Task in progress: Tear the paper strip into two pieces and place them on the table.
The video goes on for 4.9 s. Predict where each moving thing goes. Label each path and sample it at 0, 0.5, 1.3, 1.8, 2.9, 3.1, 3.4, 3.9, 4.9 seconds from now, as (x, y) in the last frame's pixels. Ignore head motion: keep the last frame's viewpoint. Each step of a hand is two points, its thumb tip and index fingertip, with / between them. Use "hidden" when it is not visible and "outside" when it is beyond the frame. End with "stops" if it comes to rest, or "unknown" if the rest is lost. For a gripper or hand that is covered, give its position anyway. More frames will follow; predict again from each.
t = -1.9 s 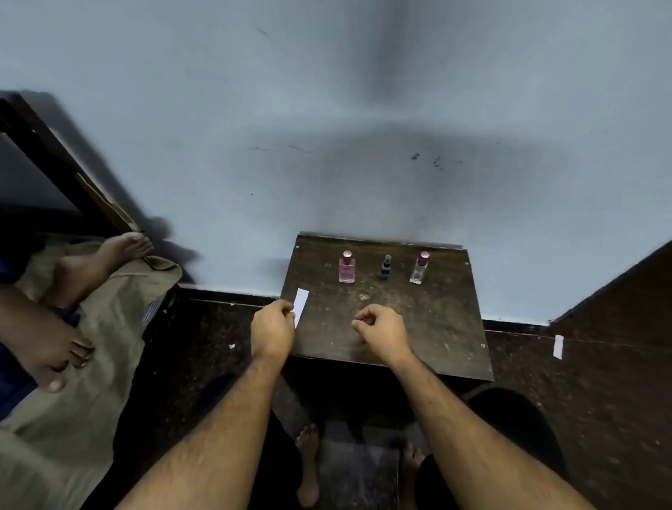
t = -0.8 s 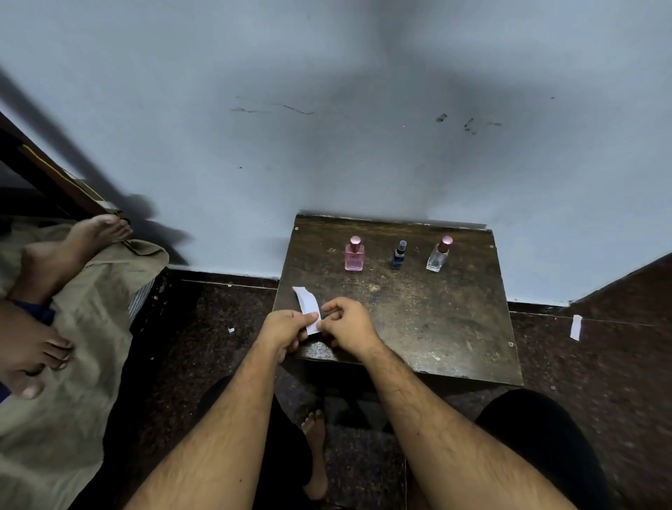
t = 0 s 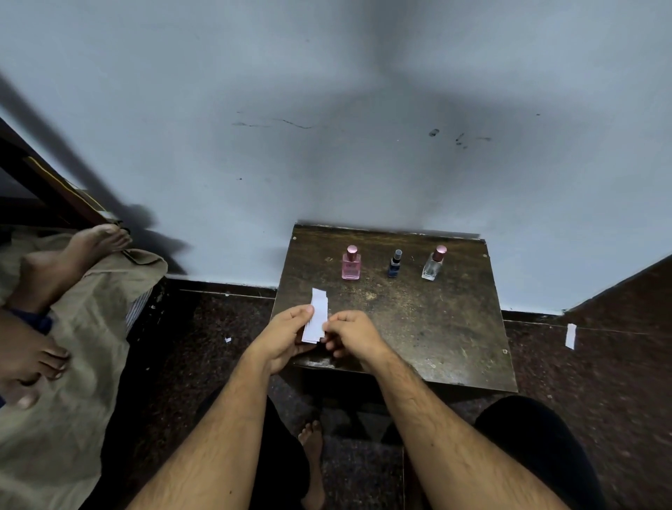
white paper strip with notched end: hidden hidden (316, 308) hidden (321, 298) (325, 303) (329, 303) (334, 302) (341, 323)
stack of white paper strips: (316, 317) (311, 308) (302, 330) (300, 333) (303, 325) (300, 323) (302, 344) stops
left hand: (313, 309)/(327, 314) (308, 311)/(312, 308) (298, 326)/(300, 328) (291, 325)/(286, 322) (303, 320)/(296, 325) (300, 313)/(295, 322) (315, 288)/(325, 306) (327, 290)/(331, 297) (348, 313)/(340, 313)
right hand: (324, 326)/(322, 331) (315, 326)/(323, 331) (324, 320)/(316, 305) (308, 308)/(304, 307) (336, 304)/(334, 306) (336, 317)/(332, 314) (339, 320)/(334, 313) (363, 322)/(352, 302) (369, 292)/(368, 285)

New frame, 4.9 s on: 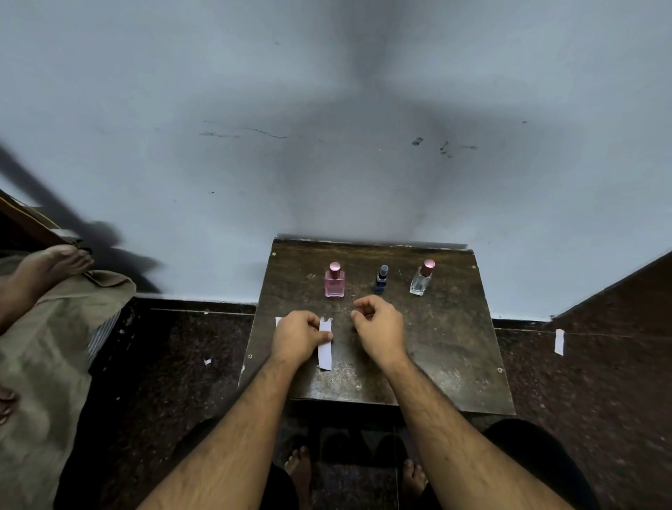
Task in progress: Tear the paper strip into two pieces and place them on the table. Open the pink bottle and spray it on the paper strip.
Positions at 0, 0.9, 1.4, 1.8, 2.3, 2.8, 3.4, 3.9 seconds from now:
pink perfume bottle: (334, 285) (334, 285) (331, 292) (347, 295) (350, 296) (350, 296) (355, 298) (359, 302)
shiny pink bottle cap: (335, 268) (335, 268) (330, 261) (311, 262) hidden hidden (320, 290) (320, 290)
left hand: (332, 335)/(324, 335) (326, 283)/(321, 260) (337, 267)/(334, 260) (321, 262)/(316, 256) (311, 288)/(309, 284) (321, 294)/(321, 276) (318, 299)/(306, 300) (334, 339)/(321, 340)
right hand: (354, 312)/(353, 304) (336, 293)/(349, 265) (330, 285)/(333, 278) (342, 291)/(348, 288) (346, 294)/(353, 294) (347, 295)/(354, 294) (350, 297)/(357, 296) (353, 302)/(361, 302)

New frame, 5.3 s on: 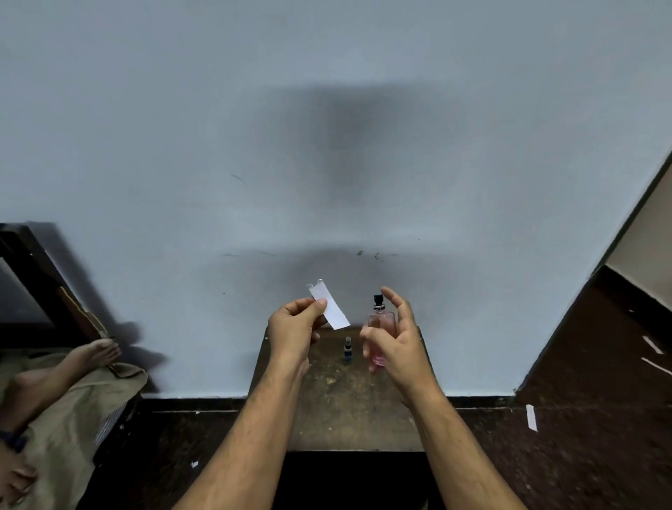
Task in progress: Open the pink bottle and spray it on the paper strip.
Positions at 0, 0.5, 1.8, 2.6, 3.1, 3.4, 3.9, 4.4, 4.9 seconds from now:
white paper strip with notched end: (331, 306) (343, 295) (341, 268) (341, 268) (337, 268) (328, 278) (305, 301) (282, 332) (275, 355)
pink perfume bottle: (381, 328) (399, 308) (376, 290) (380, 289) (385, 289) (392, 296) (380, 312) (366, 342) (331, 361)
left hand: (324, 302)/(318, 303) (335, 291)/(332, 285) (322, 267)/(324, 271) (323, 268)/(323, 271) (323, 269)/(323, 270) (315, 277)/(318, 278) (297, 300)/(298, 301) (281, 334)/(279, 335) (273, 356)/(272, 358)
right hand: (366, 330)/(378, 291) (370, 301)/(381, 284) (360, 285)/(368, 252) (361, 285)/(371, 257) (366, 285)/(379, 252) (370, 291)/(397, 260) (369, 308)/(378, 294) (360, 329)/(366, 315) (330, 354)/(334, 341)

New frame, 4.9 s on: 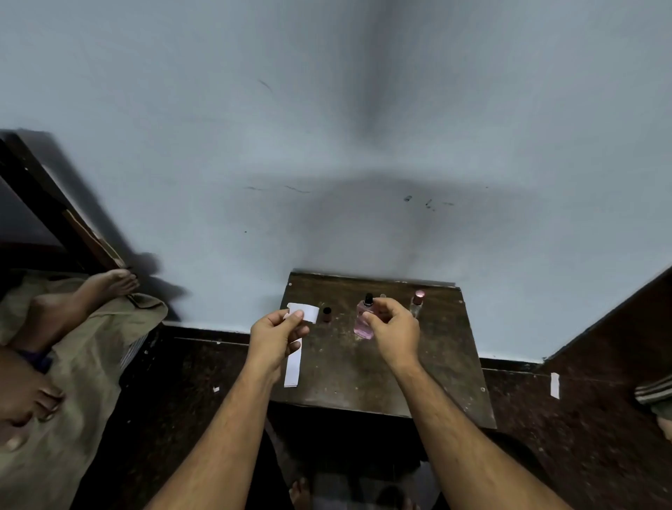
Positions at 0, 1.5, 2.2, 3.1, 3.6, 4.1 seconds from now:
white paper strip with notched end: (304, 312) (312, 329) (312, 338) (331, 365) (330, 365) (328, 372)
pink perfume bottle: (364, 321) (335, 312) hidden (342, 314) stops
shiny pink bottle cap: (327, 313) (327, 313) hidden (334, 270) (348, 278) (346, 293)
left hand: (301, 312)/(300, 314) (308, 331)/(310, 335) (307, 336)/(310, 341) (334, 342)/(331, 347) (327, 346)/(328, 341) (336, 339)/(329, 322)
right hand: (366, 315)/(371, 300) (340, 305)/(340, 303) (321, 306)/(322, 299) (334, 269)/(331, 269) (349, 284)/(343, 274) (345, 298)/(343, 286)

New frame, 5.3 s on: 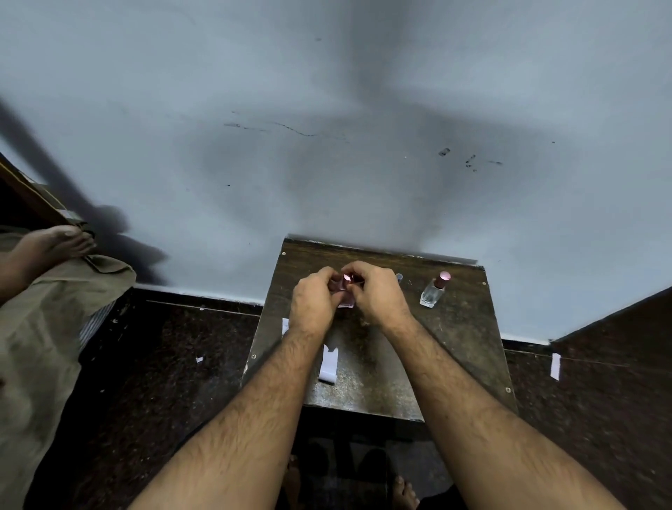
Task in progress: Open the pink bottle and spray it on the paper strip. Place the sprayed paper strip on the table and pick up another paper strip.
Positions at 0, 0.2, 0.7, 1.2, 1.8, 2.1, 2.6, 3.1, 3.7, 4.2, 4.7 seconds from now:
white paper strip with notched end: (329, 365) (329, 365) (329, 367) (349, 357) (488, 334) (604, 378) outside hidden (576, 291) (448, 342) (410, 353)
left hand: (345, 294)/(340, 280) (349, 298)/(339, 276) (327, 344)/(317, 351) (344, 351)/(350, 344) (344, 349)/(349, 359) (340, 340)/(345, 348) (350, 323)/(359, 330) (345, 329)/(353, 337) (347, 321)/(356, 326) (362, 314)/(376, 313) (370, 331)/(397, 338)
right hand: (353, 288)/(341, 273) (356, 288)/(349, 256) (335, 348)/(345, 354) (350, 352)/(352, 353) (468, 312)/(493, 322) (611, 330)/(644, 339) (667, 307)/outside unknown

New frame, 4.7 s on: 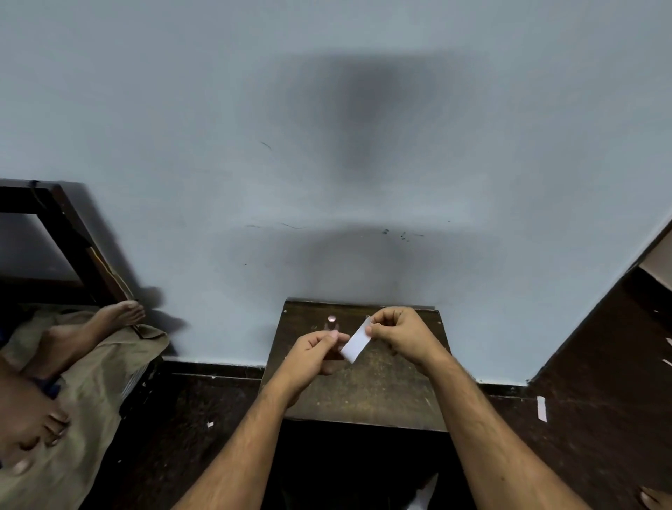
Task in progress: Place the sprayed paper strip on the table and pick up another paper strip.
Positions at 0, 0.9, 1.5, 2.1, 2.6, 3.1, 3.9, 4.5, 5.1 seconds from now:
white paper strip with notched end: (357, 342) (331, 363) (327, 364) (327, 366) (327, 366) (328, 361) stops
left hand: (335, 333)/(352, 338) (318, 377)/(323, 387) (315, 375)/(316, 380) (322, 359)/(328, 351) (323, 360)/(327, 348) (324, 355)/(326, 344) (326, 355)/(325, 343) (325, 353)/(324, 343) (303, 354)/(303, 348)
right hand: (366, 330)/(367, 329) (339, 352)/(340, 350) (334, 354)/(334, 353) (328, 355)/(335, 350) (331, 338)/(332, 326) (335, 335)/(335, 322) (329, 341)/(331, 333) (328, 341)/(331, 333) (333, 356)/(334, 354)

